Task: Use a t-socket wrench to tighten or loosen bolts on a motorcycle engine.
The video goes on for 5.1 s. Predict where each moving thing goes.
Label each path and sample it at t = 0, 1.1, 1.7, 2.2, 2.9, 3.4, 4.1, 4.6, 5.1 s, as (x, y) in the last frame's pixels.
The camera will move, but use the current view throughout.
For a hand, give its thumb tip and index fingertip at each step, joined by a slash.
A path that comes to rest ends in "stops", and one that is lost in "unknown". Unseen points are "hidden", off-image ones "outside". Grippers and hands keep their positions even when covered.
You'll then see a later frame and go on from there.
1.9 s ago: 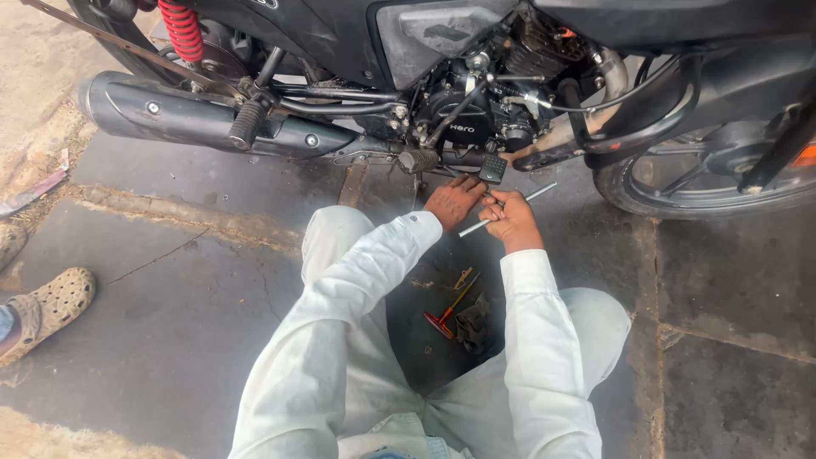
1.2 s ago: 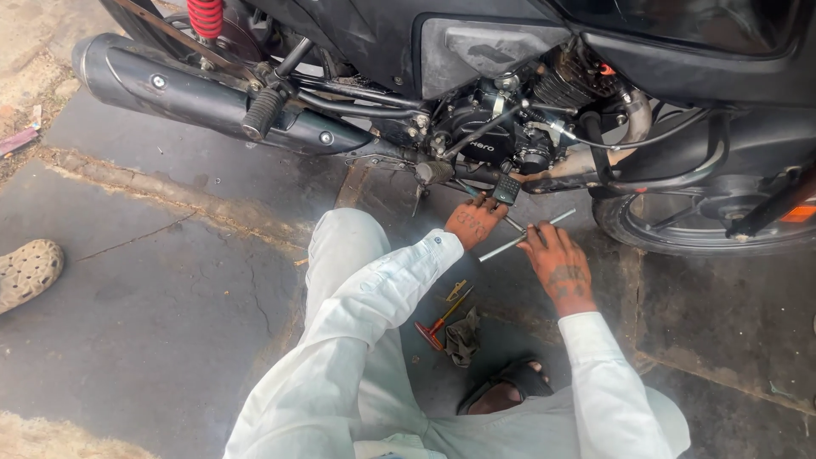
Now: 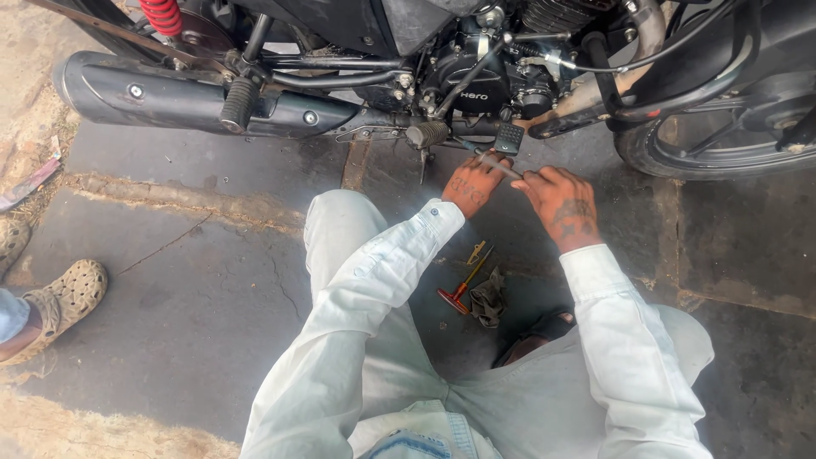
silver T-socket wrench: (509, 173) (501, 173) (499, 160) stops
left hand: (494, 175)/(505, 162) (467, 157)/(473, 160) (479, 148)/(498, 155) (476, 143)/(492, 152) (493, 152)/(502, 156) (495, 160)/(500, 161) stops
right hand: (513, 190)/(525, 175) (499, 175)/(503, 167) (487, 147)/(482, 151) (504, 180)/(505, 158) (516, 166)/(518, 159) (506, 165)/(516, 174) (508, 166)/(520, 173) (505, 169)/(515, 174) (497, 167)/(510, 172)

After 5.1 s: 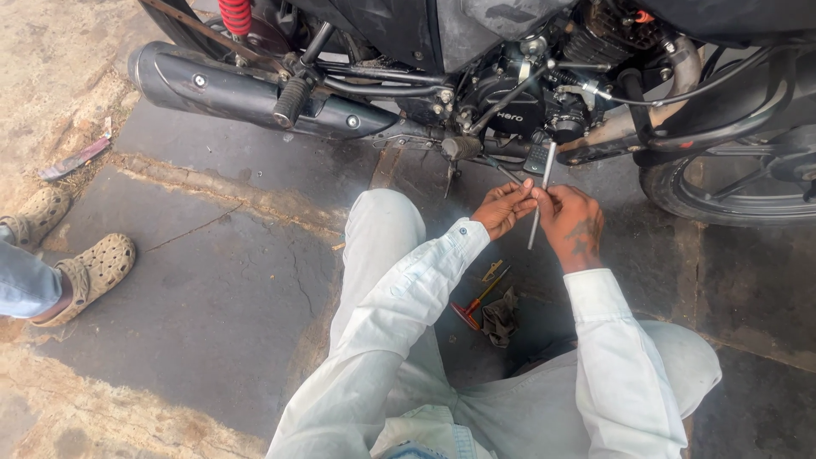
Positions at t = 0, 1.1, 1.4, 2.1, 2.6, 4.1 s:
silver T-socket wrench: (533, 191) (541, 187) (535, 191) (529, 178) (529, 170) (523, 188)
left hand: (526, 183)/(528, 191) (464, 162)/(457, 165) (475, 164)/(460, 151) (490, 215)/(482, 211) (495, 215)/(492, 212) (465, 158)/(467, 165)
right hand: (534, 192)/(546, 198) (540, 186)/(556, 191) (533, 195)/(544, 196) (527, 184)/(537, 185) (529, 175)/(541, 176) (522, 189)/(529, 194)

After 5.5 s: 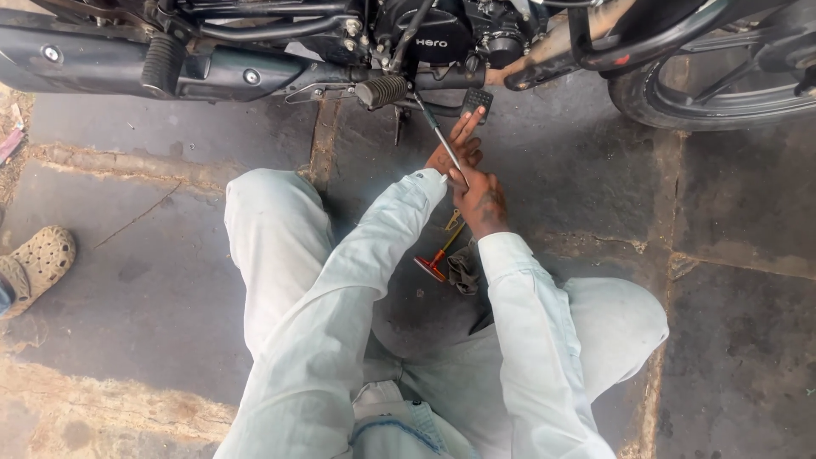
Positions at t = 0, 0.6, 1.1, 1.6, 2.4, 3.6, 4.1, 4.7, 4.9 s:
silver T-socket wrench: (455, 162) (471, 171) (476, 180) (482, 160) (478, 160) (476, 155) (469, 151) (468, 138) (474, 131)
left hand: (474, 165)/(470, 159) (463, 166)/(466, 139) (475, 167)/(457, 160) (481, 153)/(458, 141) (475, 159)/(455, 144) (475, 153)/(452, 141) (477, 146)/(452, 134) (462, 147)/(470, 125) (437, 142)/(439, 128)
right hand: (453, 178)/(455, 166) (466, 155)/(461, 159) (481, 163)/(476, 173) (474, 182)/(487, 154) (470, 188)/(489, 153) (485, 141)/(475, 174) (455, 175)/(475, 150) (480, 123)/(477, 141) (498, 130)/(492, 132)

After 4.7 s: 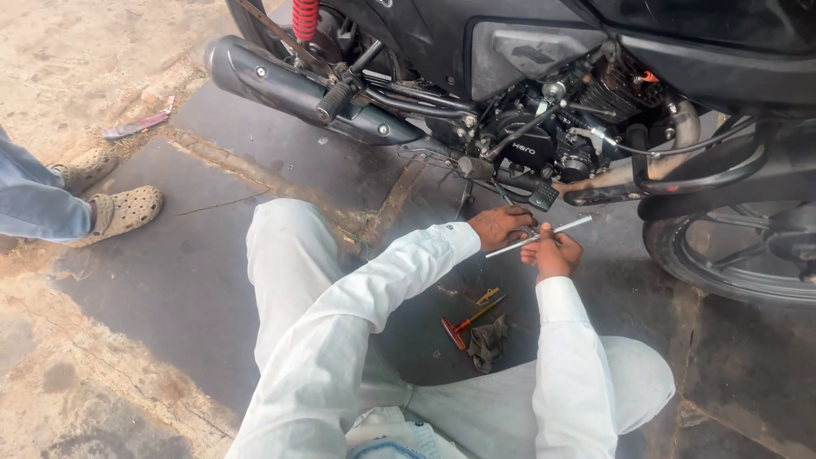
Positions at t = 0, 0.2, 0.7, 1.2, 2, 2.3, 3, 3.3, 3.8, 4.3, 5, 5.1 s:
silver T-socket wrench: (530, 231) (534, 228) (530, 232) (521, 230) (524, 236) (520, 234) (519, 221) (518, 220) (528, 232) stops
left hand: (524, 236)/(534, 222) (502, 227)/(505, 218) (527, 219)/(534, 230) (525, 224)/(528, 234) (523, 217)/(526, 234) (515, 213)/(519, 232) (509, 251)/(527, 211) (507, 257)/(525, 218) (526, 239)/(527, 208) (526, 234)/(527, 206) stops
right hand: (544, 222)/(537, 235) (554, 233)/(548, 234) (549, 232)/(535, 235) (521, 241)/(537, 239) (525, 238)/(532, 255) (522, 239)/(533, 231) (523, 235)/(535, 236) (521, 233)/(534, 232) (530, 241)/(550, 231) (526, 248)/(540, 232) (529, 253)/(531, 232) (526, 254)/(532, 233)

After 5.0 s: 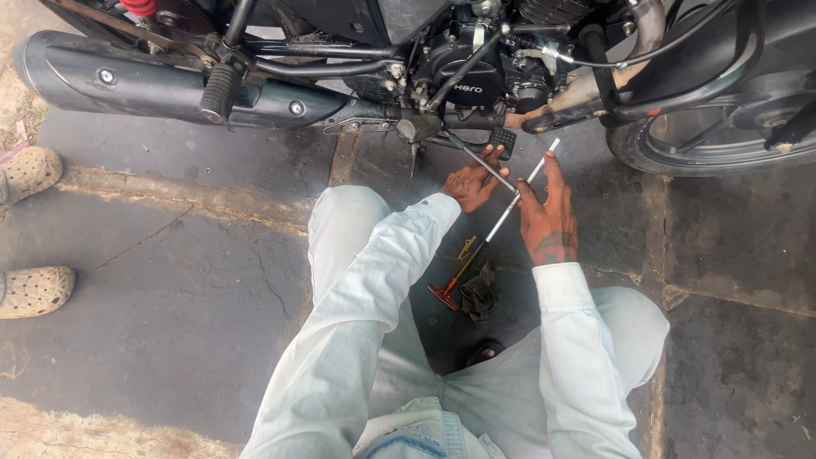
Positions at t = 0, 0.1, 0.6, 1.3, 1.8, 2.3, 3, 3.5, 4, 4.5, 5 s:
right hand: (519, 204)/(517, 181) (517, 206)/(519, 182) (515, 186)/(511, 198) (513, 203)/(523, 181) (514, 184)/(513, 201) (525, 188)/(534, 190) (524, 182)/(533, 200) (507, 195)/(529, 185) (520, 195)/(530, 173) (522, 176)/(520, 192) (509, 208)/(516, 175)

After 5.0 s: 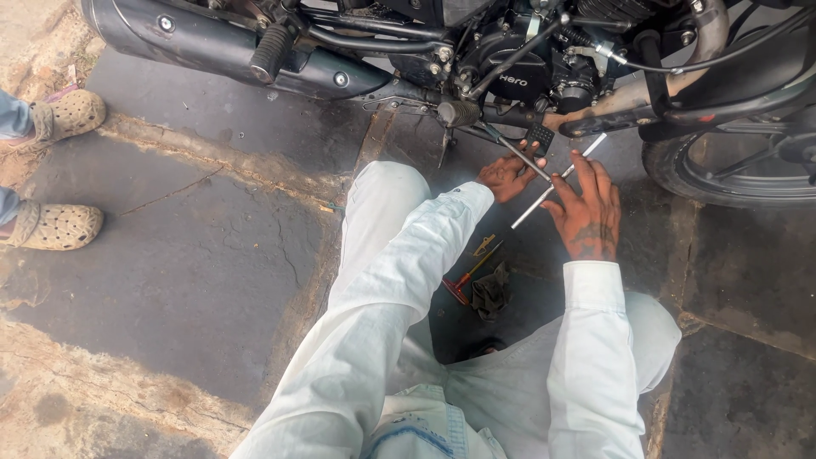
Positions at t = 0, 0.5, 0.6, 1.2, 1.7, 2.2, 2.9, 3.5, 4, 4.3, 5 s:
silver T-socket wrench: (546, 176) (540, 170) (544, 172) (550, 174) (534, 165) (557, 161) (533, 174) (532, 180) (534, 176) (525, 177) (524, 173)
left hand: (542, 167)/(534, 140) (542, 173)/(537, 145) (544, 169)/(537, 142) (543, 166)/(537, 148) (539, 167)/(535, 141) (543, 172)/(537, 161) (518, 210)/(540, 148) (519, 213)/(538, 152) (520, 217)/(539, 152) (524, 211)/(543, 153) (553, 193)/(558, 170)
right hand: (542, 209)/(554, 177) (543, 180)/(558, 187) (544, 182)/(564, 182) (583, 182)/(581, 149) (537, 183)/(542, 161) (549, 156)/(554, 160) (535, 181)/(536, 171) (538, 195)/(539, 177) (539, 190)/(538, 172) (537, 193)/(527, 170) (533, 180)/(538, 183)

